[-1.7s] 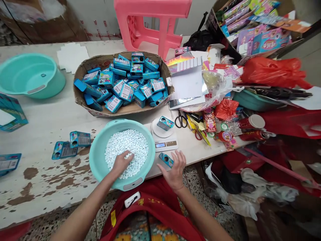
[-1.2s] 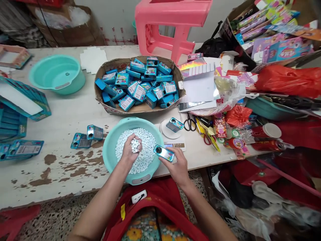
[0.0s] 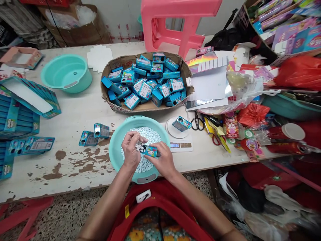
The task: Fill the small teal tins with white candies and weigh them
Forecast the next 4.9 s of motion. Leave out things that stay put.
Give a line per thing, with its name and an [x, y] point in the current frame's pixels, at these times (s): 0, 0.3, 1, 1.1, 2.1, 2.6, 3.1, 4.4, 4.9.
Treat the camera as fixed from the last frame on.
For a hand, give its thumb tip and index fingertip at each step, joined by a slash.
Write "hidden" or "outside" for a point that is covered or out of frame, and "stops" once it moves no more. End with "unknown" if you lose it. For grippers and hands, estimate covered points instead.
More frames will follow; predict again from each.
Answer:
small teal candy tin: [150, 151] [149, 149] [159, 141] [158, 141] [148, 153] [151, 153] [152, 152] [148, 154] [184, 164]
left hand: [139, 133]/[139, 135] [140, 133]/[141, 135] [155, 165]/[153, 159] [149, 166]/[147, 161] [132, 137]/[133, 140] [137, 136]/[139, 138] [144, 135]/[145, 138] [136, 135]/[137, 147] [142, 138]/[140, 144]
right hand: [146, 154]/[149, 146] [145, 152]/[148, 143] [156, 143]/[160, 137] [156, 143]/[161, 137] [143, 159]/[145, 151] [146, 157]/[149, 148] [148, 155]/[151, 147] [145, 157]/[148, 149] [183, 169]/[189, 160]

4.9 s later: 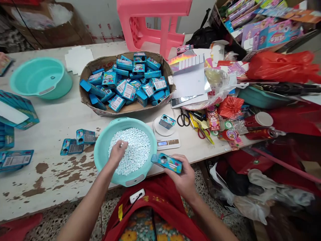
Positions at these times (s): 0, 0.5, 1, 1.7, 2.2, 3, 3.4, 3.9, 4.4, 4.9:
small teal candy tin: [167, 122] [167, 122] [156, 126] [128, 142] [73, 162] stops
small teal candy tin: [167, 163] [172, 158] [164, 156] [167, 154] [169, 153] [168, 125] [168, 125] [154, 138] [137, 153] [163, 129]
left hand: [126, 142]/[125, 148] [135, 148]/[135, 145] [127, 131]/[135, 132] [121, 147]/[121, 135] [71, 162]/[57, 159] [116, 146]/[116, 143] [129, 152]/[128, 148] [119, 147]/[121, 152] [115, 137]/[122, 146] [122, 103]/[118, 100]
right hand: [165, 168]/[170, 158] [170, 158]/[177, 148] [154, 129]/[155, 122] [142, 144]/[145, 130] [168, 154]/[170, 150] [183, 129]/[185, 123] [171, 127]/[176, 119] [151, 142]/[155, 133] [133, 158]/[135, 149] [160, 131]/[163, 125]

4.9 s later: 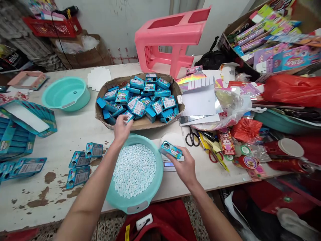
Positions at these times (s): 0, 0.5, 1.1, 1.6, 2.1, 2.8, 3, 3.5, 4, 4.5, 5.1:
small teal candy tin: [172, 151] [175, 142] stops
small teal candy tin: [139, 108] [135, 106] [146, 167] [147, 168] [137, 180] [133, 176] [134, 178] [135, 176] [136, 175] [145, 178] [148, 162]
left hand: [132, 122]/[129, 118] [138, 112]/[130, 109] [130, 169]/[125, 162] [142, 186]/[143, 178] unknown
right hand: [168, 155]/[172, 148] [181, 147]/[190, 137] [143, 175]/[148, 167] [146, 171]/[151, 164] [141, 190]/[146, 172] [131, 183]/[130, 169] [129, 184]/[131, 169] [128, 182]/[133, 167] [129, 181]/[134, 169] [136, 186]/[145, 170] [143, 168]/[148, 159]

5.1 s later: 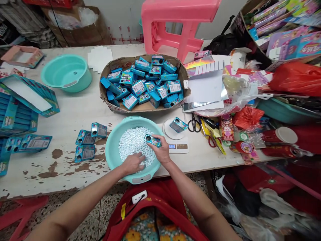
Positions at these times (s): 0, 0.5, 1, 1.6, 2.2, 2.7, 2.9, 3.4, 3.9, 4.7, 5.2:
small teal candy tin: [178, 125] [178, 125] [178, 125] [178, 125] [178, 125] [178, 125] [178, 125] [178, 125] [156, 135] [150, 141] [148, 140]
small teal candy tin: [153, 141] [145, 151] [143, 150] [144, 152] [146, 149] [181, 164] [184, 163] [176, 161] stops
left hand: [143, 164]/[144, 160] [130, 136]/[131, 138] [130, 133]/[130, 136] [135, 133]/[135, 137] [149, 138]/[147, 145] [140, 142]/[139, 145] [145, 144]/[144, 145] [147, 142]/[146, 142] [140, 125]/[146, 128] [143, 140]/[144, 135] [131, 130]/[140, 131]
right hand: [149, 144]/[154, 137] [140, 155]/[144, 143] [138, 154]/[141, 141] [139, 153]/[142, 141] [142, 152]/[144, 141] [179, 167]/[184, 157] [183, 164]/[186, 158] [180, 133]/[191, 125] [156, 137]/[155, 131] [147, 144]/[147, 138] [148, 144]/[146, 138]

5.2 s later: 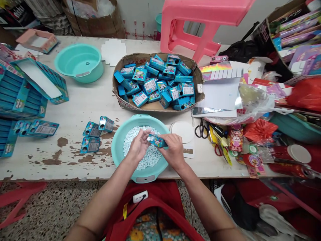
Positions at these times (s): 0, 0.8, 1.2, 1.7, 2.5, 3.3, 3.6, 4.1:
small teal candy tin: [156, 141] [95, 137] [103, 142] [101, 144] stops
small teal candy tin: [181, 165] [181, 165] [185, 163] [190, 132] stops
left hand: [143, 128]/[150, 130] [103, 140]/[89, 133] [107, 142]/[99, 135] [128, 140]/[124, 134] [146, 137]/[145, 134] [197, 130]/[195, 130] [197, 126]/[195, 129] [153, 136]/[151, 133]
right hand: [159, 145]/[158, 138] [189, 157]/[192, 145] [186, 164]/[188, 160] [190, 133]/[194, 128] [203, 152]/[204, 151] stops

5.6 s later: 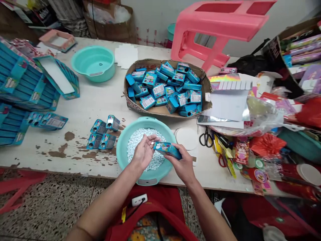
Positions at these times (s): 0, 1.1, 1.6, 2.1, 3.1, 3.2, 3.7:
small teal candy tin: [168, 149] [63, 137] [78, 139] stops
small teal candy tin: [173, 104] [173, 104] [170, 107] [183, 118] [151, 153] [154, 152] [156, 153]
left hand: [147, 134]/[156, 136] [64, 138]/[49, 131] [83, 140]/[73, 135] [144, 150]/[139, 140] unknown
right hand: [166, 154]/[170, 145] [174, 103]/[178, 96] [169, 103]/[169, 99] [181, 121]/[189, 114] [147, 161]/[157, 145] [148, 162]/[158, 147] [153, 159]/[156, 151]

